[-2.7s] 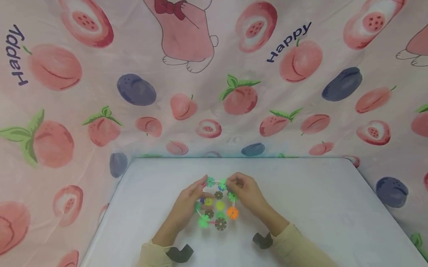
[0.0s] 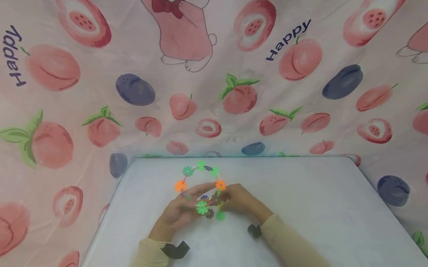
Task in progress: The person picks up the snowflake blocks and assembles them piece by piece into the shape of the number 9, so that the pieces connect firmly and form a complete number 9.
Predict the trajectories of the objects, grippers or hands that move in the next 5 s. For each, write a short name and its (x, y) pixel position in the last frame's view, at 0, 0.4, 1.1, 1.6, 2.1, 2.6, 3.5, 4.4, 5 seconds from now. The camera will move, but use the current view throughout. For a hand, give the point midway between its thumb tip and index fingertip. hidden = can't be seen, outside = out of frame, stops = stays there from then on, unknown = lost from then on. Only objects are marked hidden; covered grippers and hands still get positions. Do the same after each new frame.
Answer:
yellow snowflake block: (221, 207) (221, 205) (226, 202) (227, 196) (226, 188) (222, 186) stops
left hand: (206, 194) (203, 192) (202, 192) (202, 190) (199, 182) (200, 181) (202, 182) (203, 185) (205, 183)
right hand: (222, 205) (223, 203) (228, 200) (228, 196) (228, 190) (225, 187) stops

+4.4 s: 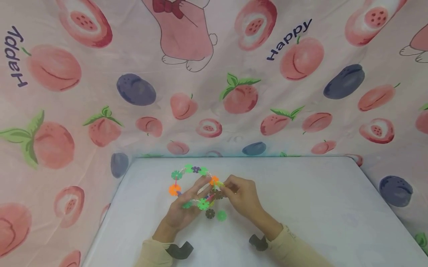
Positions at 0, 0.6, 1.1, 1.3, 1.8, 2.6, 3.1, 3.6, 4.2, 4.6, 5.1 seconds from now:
yellow snowflake block: (219, 185) (220, 185) (217, 185) (217, 185) (220, 182) (223, 180) (221, 180) (218, 179) (216, 181) (214, 180) (212, 178)
left hand: (204, 185) (206, 183) (202, 182) (201, 182) (195, 190) (206, 204) (205, 200) (202, 200) (196, 199) stops

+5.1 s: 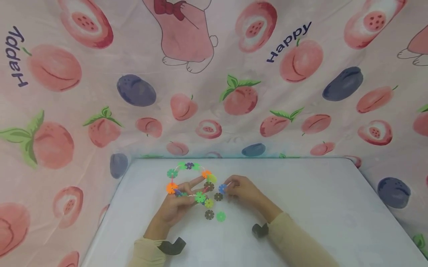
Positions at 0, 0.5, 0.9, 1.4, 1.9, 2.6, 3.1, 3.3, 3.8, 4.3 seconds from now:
blue snowflake block: (222, 188) (221, 184) (221, 184) (220, 186) (218, 186) (215, 181) stops
right hand: (225, 189) (223, 184) (224, 184) (223, 186) (221, 187) (222, 191) (218, 194) (217, 196) (221, 197) (224, 191)

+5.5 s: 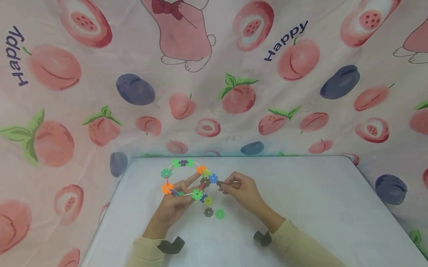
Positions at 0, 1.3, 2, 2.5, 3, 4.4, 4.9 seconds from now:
green snowflake block: (220, 214) (220, 214) (220, 214) (220, 214) (220, 212) (221, 189) (222, 189)
right hand: (224, 186) (221, 188) (220, 198) (221, 213) (223, 212) (224, 188) (225, 188)

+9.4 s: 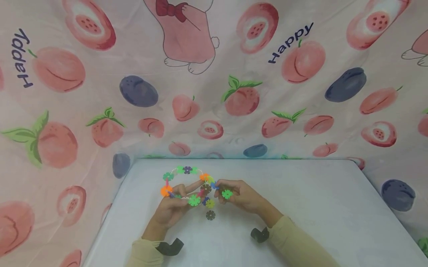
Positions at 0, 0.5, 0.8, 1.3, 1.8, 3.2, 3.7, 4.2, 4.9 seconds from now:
ring of multicolored snowflake blocks: (187, 185) (187, 185) (185, 185) (182, 183) (182, 182) (181, 184) (175, 182) stops
yellow snowflake block: (210, 180) (209, 181) (207, 179) (205, 176) (205, 176) (204, 178) (199, 175) stops
blue snowflake block: (215, 185) (215, 185) (213, 184) (211, 179) (212, 179) (211, 183) (206, 179) stops
brown snowflake block: (221, 189) (221, 188) (219, 188) (219, 183) (219, 184) (216, 189) (212, 184) stops
green snowflake block: (227, 194) (226, 193) (225, 193) (225, 188) (226, 187) (222, 194) (220, 190) stops
left hand: (188, 201) (187, 200) (187, 200) (185, 200) (186, 201) (185, 204) (179, 201) stops
right hand: (219, 194) (219, 193) (217, 190) (222, 189) (221, 190) (223, 193) (225, 188) (212, 211) (215, 209)

